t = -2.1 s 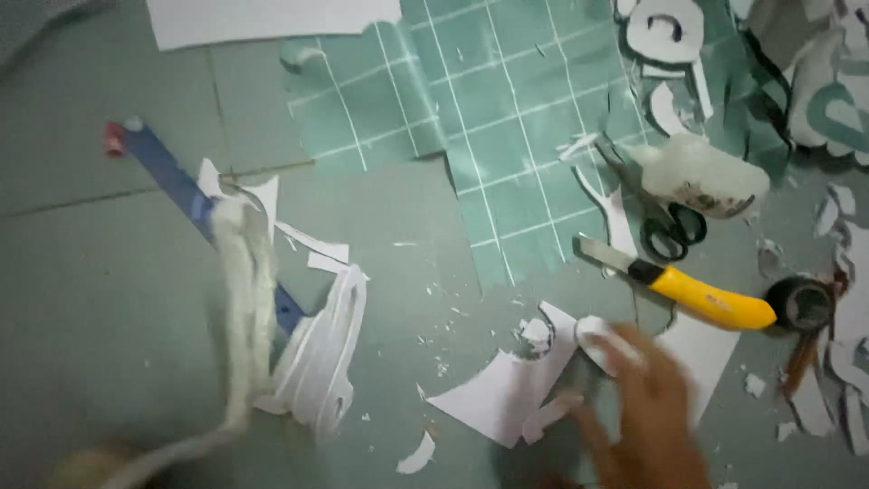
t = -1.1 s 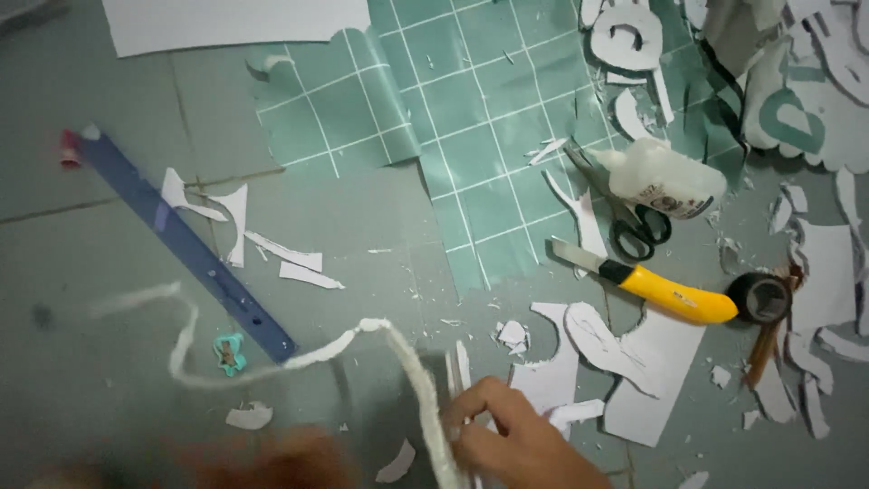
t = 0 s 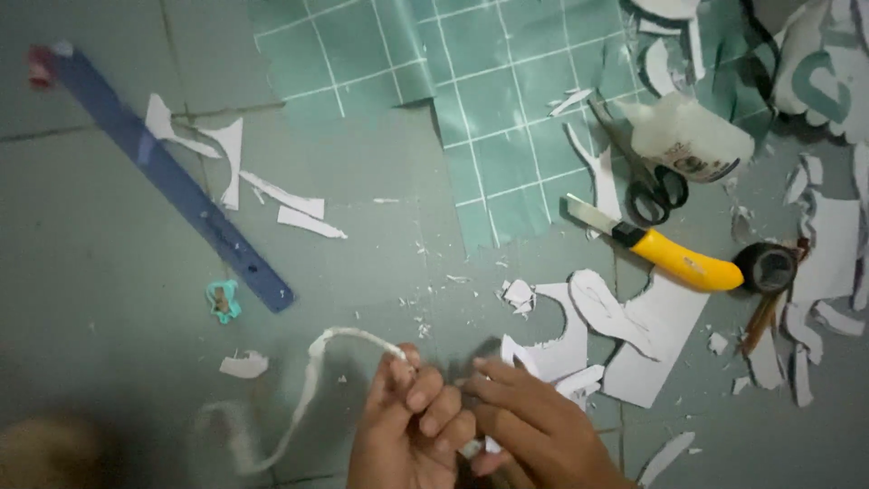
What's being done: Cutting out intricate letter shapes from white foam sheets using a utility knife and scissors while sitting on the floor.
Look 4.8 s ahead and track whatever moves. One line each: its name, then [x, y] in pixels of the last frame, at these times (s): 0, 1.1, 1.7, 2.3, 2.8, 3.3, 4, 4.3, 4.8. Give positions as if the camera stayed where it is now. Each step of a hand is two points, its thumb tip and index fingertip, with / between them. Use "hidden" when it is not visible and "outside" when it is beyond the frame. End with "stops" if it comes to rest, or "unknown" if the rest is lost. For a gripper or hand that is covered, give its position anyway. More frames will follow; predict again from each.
long wavy white strip: [387, 348] [382, 349] [270, 348] [351, 351] [390, 371] [415, 352] [384, 367] [383, 377] [350, 369]
white foam letter cutout: [492, 443] [528, 405] [597, 408] [539, 378] [575, 377] [599, 360] [603, 359] [553, 405] [569, 404]
left hand: [412, 375]/[407, 361] [384, 374]/[401, 368] [276, 359]/[305, 370] [363, 390]/[375, 386] [397, 385]/[408, 385] [435, 410]/[431, 393] [395, 391]/[400, 383] [388, 396]/[401, 399] [344, 370]/[369, 361]
right hand: [478, 446]/[477, 419] [551, 420]/[493, 394] [589, 390]/[566, 427] [491, 461]/[492, 362] [476, 462]/[481, 450] [535, 375]/[530, 382] [510, 429]/[493, 387] [553, 365]/[547, 354] [544, 418]/[550, 337]

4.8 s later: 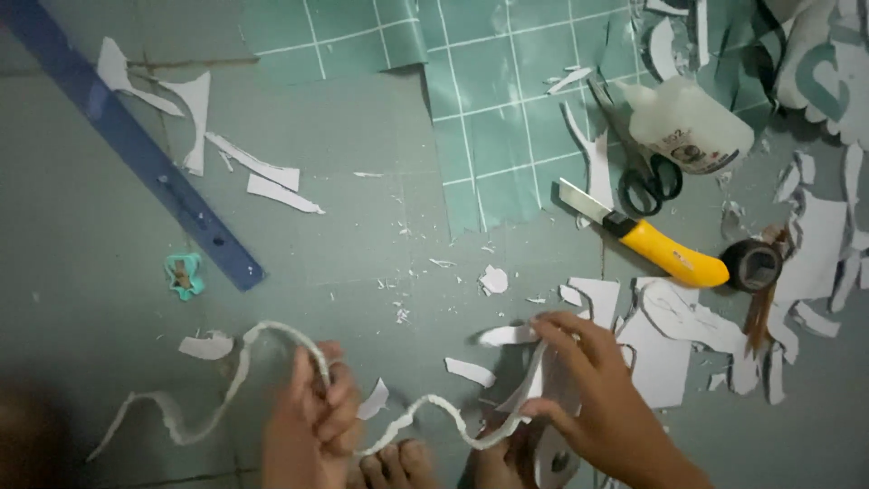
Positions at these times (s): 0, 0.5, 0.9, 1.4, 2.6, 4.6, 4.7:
long wavy white strip: [316, 356] [317, 318] [327, 361] [341, 362] [335, 401] [316, 376] [328, 377]
white foam letter cutout: [540, 401] [523, 436] [523, 442] [575, 484] hidden hidden hidden
left hand: [311, 357]/[338, 349] [453, 431]/[424, 361] [520, 474]/[489, 471] [505, 462]/[482, 463] [492, 449]/[491, 416] [504, 475]/[501, 463] [531, 483]/[516, 459]
right hand: [515, 414]/[527, 332] [513, 430]/[495, 405] [506, 451]/[497, 422] [516, 414]/[514, 427] [527, 448]/[513, 398] [755, 334]/[738, 328] [744, 327]/[719, 318]

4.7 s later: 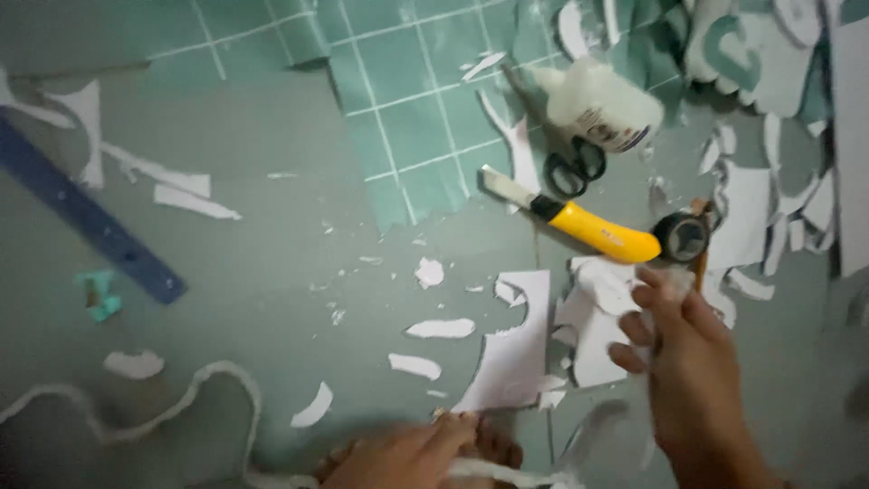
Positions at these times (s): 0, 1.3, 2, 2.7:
long wavy white strip: [255, 401] [70, 487] outside outside
white foam letter cutout: hidden [478, 402] [562, 439] [520, 427]
left hand: [476, 476]/[465, 453] outside outside outside
right hand: [654, 290]/[634, 284] [542, 455]/[499, 423] [563, 448]/[533, 450] outside/[551, 459]

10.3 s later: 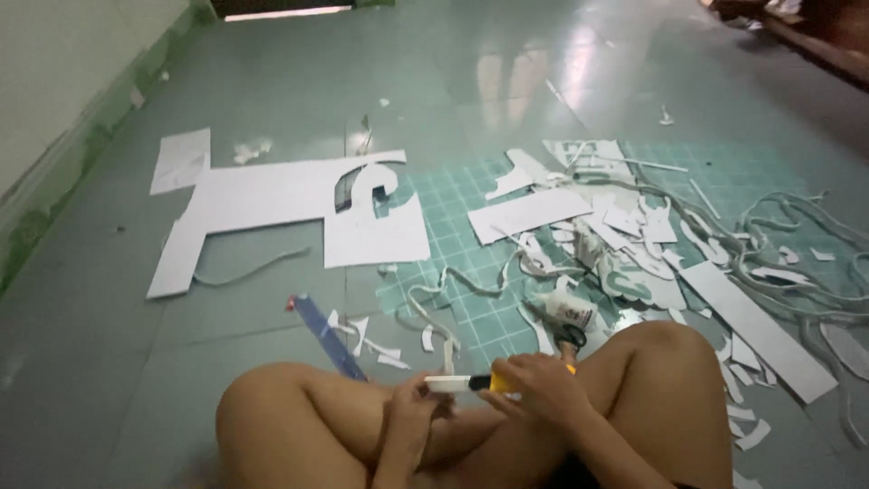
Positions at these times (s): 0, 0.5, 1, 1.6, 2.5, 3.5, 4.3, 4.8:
yellow utility knife: [494, 382] [491, 408] [490, 394] [496, 382] [495, 379] [491, 376] [486, 386] [482, 385]
right hand: [486, 399]/[500, 379] [496, 420]/[500, 401] [482, 414]/[499, 392] [484, 394]/[501, 376] [483, 393]/[502, 373] [481, 389]/[500, 376] [480, 399]/[494, 383] [477, 402]/[491, 387]

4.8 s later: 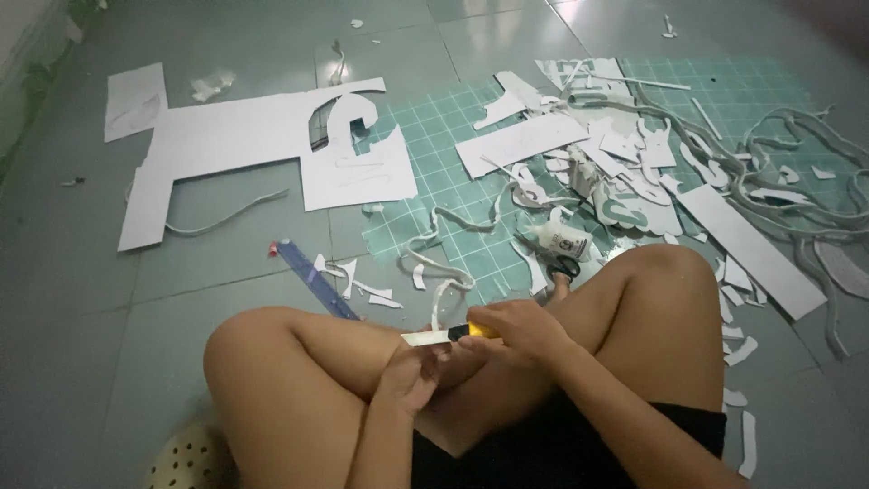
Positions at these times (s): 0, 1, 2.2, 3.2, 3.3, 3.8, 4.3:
right hand: [468, 346]/[481, 330] [466, 329]/[470, 306] [463, 345]/[477, 320] [463, 339]/[481, 321] [463, 338]/[482, 320] [466, 331]/[483, 324] [466, 336]/[467, 335]

